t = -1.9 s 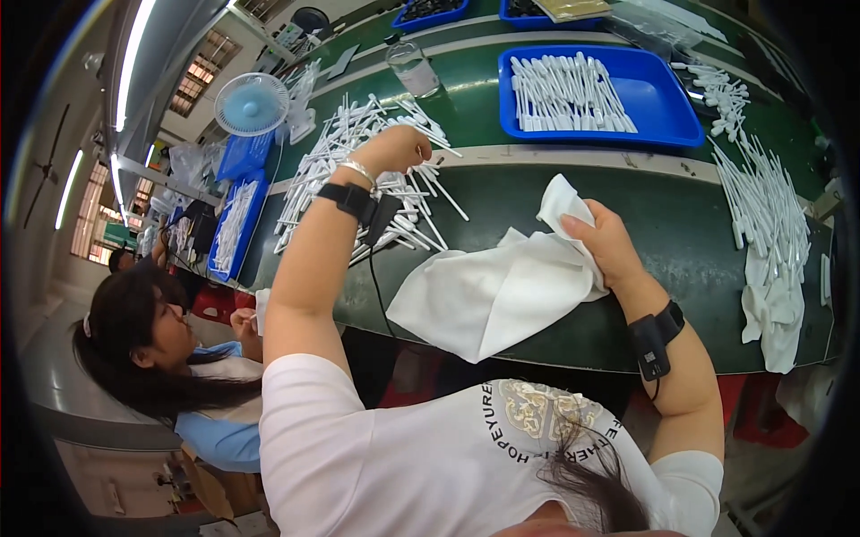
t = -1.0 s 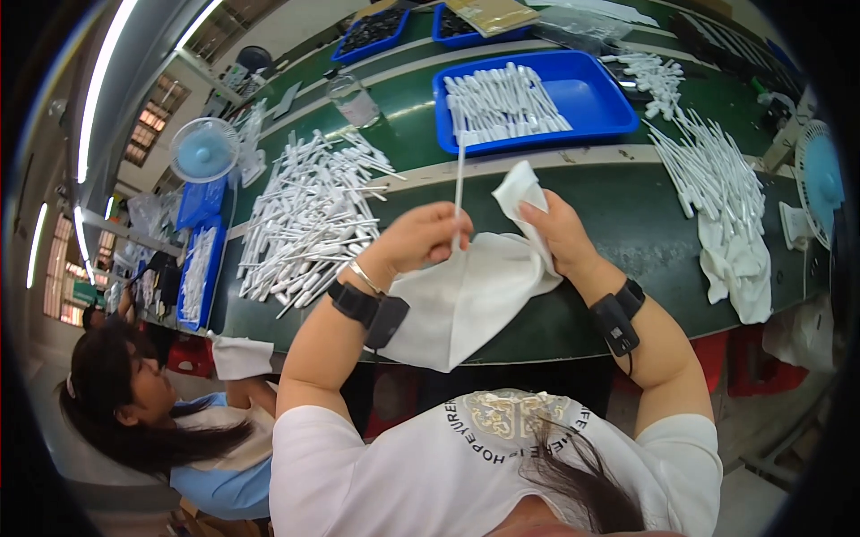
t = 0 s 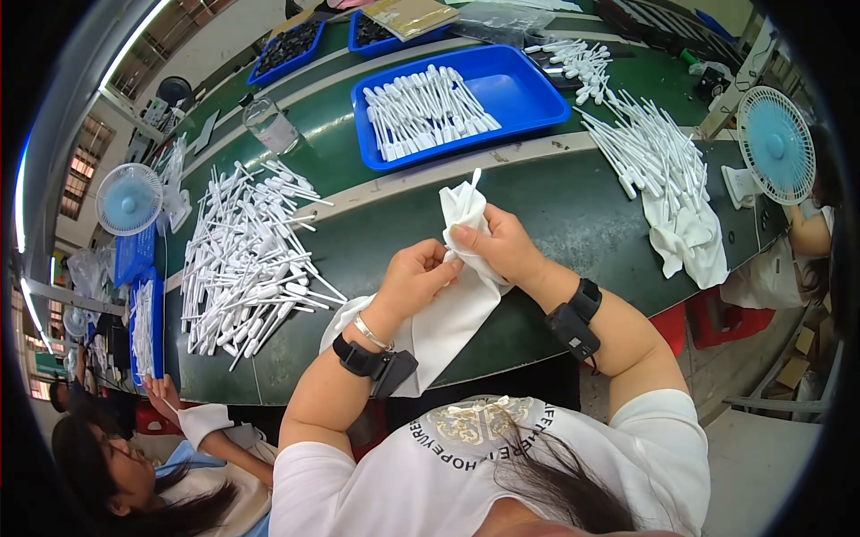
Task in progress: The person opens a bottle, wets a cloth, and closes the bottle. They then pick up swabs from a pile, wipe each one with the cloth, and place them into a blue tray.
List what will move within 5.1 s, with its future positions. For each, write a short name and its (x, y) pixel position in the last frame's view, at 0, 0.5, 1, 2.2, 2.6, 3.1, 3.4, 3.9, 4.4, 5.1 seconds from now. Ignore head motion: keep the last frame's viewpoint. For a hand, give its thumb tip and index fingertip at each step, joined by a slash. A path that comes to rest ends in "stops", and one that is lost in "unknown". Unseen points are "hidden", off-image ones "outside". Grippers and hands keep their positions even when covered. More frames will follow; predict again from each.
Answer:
white cloth: (450, 306) (440, 316) (448, 320) (440, 307) (430, 320) (434, 317) (440, 310) (423, 316) (419, 319) (408, 329)
white swab: (464, 217) (463, 223) (470, 220) (455, 218) (380, 226) (398, 232) (405, 234) (400, 97) hidden hidden
left hand: (459, 263)/(453, 268) (465, 262)/(462, 256) (455, 250)/(462, 256) (426, 227)/(429, 223) (357, 216)/(370, 213) (375, 227)/(389, 222) (389, 235)/(395, 228) (394, 81)/(397, 99) (376, 96)/(385, 109) (260, 214)/(267, 209)
right hand: (458, 229)/(452, 215) (459, 241)/(459, 241) (463, 220)/(452, 228) (453, 243)/(455, 242) (446, 260)/(452, 259) (450, 257)/(446, 264) (449, 240)/(445, 259) (450, 236)/(449, 254) (441, 248)/(443, 258) (448, 246)/(451, 257)

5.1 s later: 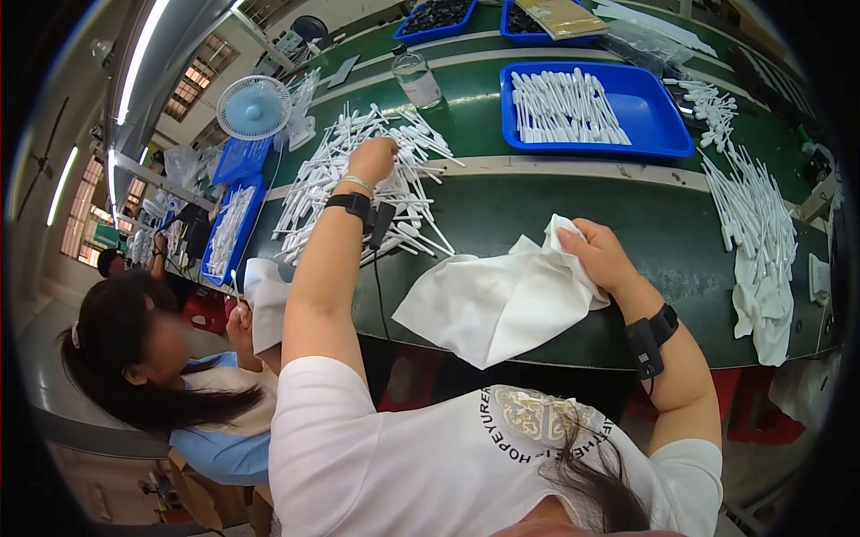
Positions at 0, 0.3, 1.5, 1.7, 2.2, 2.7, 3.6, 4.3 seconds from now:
white cloth: (500, 298) (498, 297) (504, 293) (526, 291) (538, 291) (536, 296) stops
white swab: hidden hidden (475, 144) (540, 178) (541, 191) (566, 214) (586, 227) (578, 224)
left hand: (387, 155)/(394, 153) (381, 161)/(388, 158) (468, 178)/(471, 173) (529, 221)/(533, 225) (537, 230)/(539, 232) (555, 248)/(556, 250) (553, 247)/(562, 265) (547, 256)/(549, 231)
right hand: (561, 234)/(559, 246) (559, 235)/(558, 246) (566, 225)/(560, 238) (564, 226)/(555, 235) (577, 235)/(589, 228) (574, 228)/(570, 219) (571, 239)/(555, 229) (561, 238)/(556, 227)

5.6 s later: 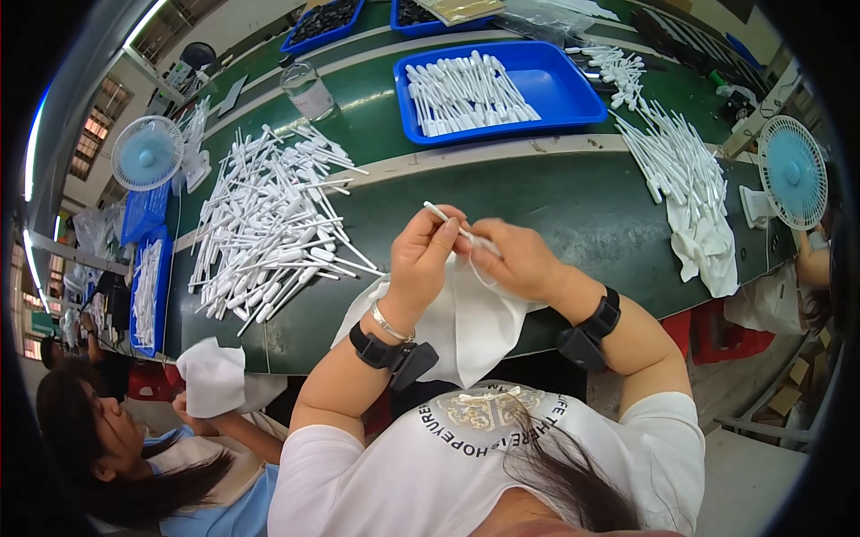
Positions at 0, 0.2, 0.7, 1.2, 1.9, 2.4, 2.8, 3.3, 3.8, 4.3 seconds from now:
white cloth: (464, 320) (467, 316) (474, 289) (463, 281) (462, 280) (458, 302) (426, 306) (427, 307) (463, 295) (450, 283)
white swab: (465, 232) (455, 231) (443, 226) (428, 117) hidden hidden hidden hidden hidden hidden
white swab: hidden hidden hidden hidden hidden hidden hidden (342, 251) (448, 179) (493, 184)
left hand: (454, 224)/(464, 219) (440, 219)/(450, 215) (422, 226)/(426, 216) (412, 96)/(413, 102) (460, 136)/(460, 141) (432, 310)/(452, 291) (322, 260)/(327, 246) (317, 250)/(319, 244) (459, 222)/(478, 221) (490, 226)/(495, 228)
right hand: (481, 248)/(485, 233) (473, 269)/(478, 252) (499, 218)/(487, 231) (524, 186)/(505, 188) (521, 212)/(506, 190) (512, 218)/(506, 197) (525, 236)/(503, 211) (514, 239)/(510, 211) (521, 219)/(502, 187) (514, 214)/(502, 200)

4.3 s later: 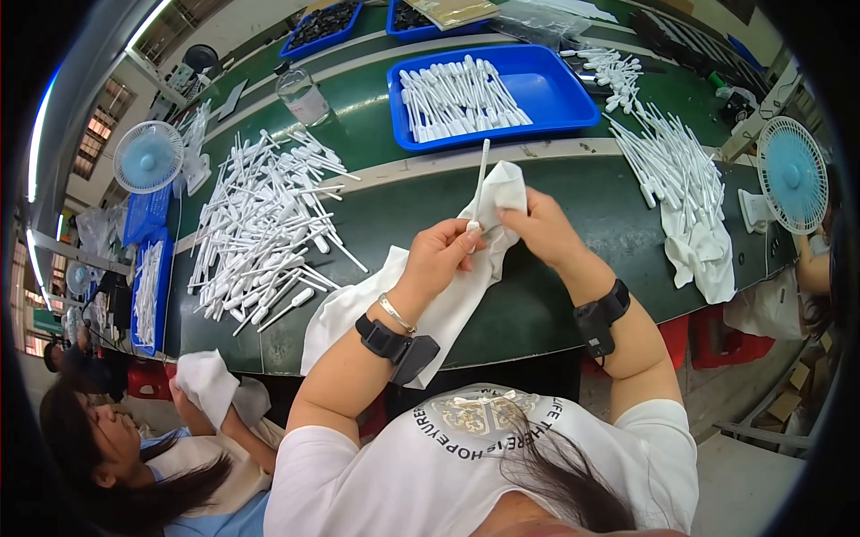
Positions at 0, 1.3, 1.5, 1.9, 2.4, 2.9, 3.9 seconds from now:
white cloth: (437, 289) (444, 303) (452, 289) (447, 303) (442, 311) (433, 310) (438, 315)
white swab: (478, 191) (489, 221) (501, 216) (492, 219) (491, 213) (449, 209) (445, 231)
left hand: (475, 232)/(482, 234) (475, 254)/(477, 257) (472, 255)/(474, 260) (469, 252)/(465, 248) (471, 258)/(473, 246) (433, 224)/(432, 200) (431, 220)/(440, 219)
right hand: (500, 220)/(489, 206) (477, 239)/(464, 234) (503, 200)/(489, 196) (473, 232)/(464, 224) (484, 218)/(468, 220) (459, 253)/(471, 246) (464, 260)/(465, 246)

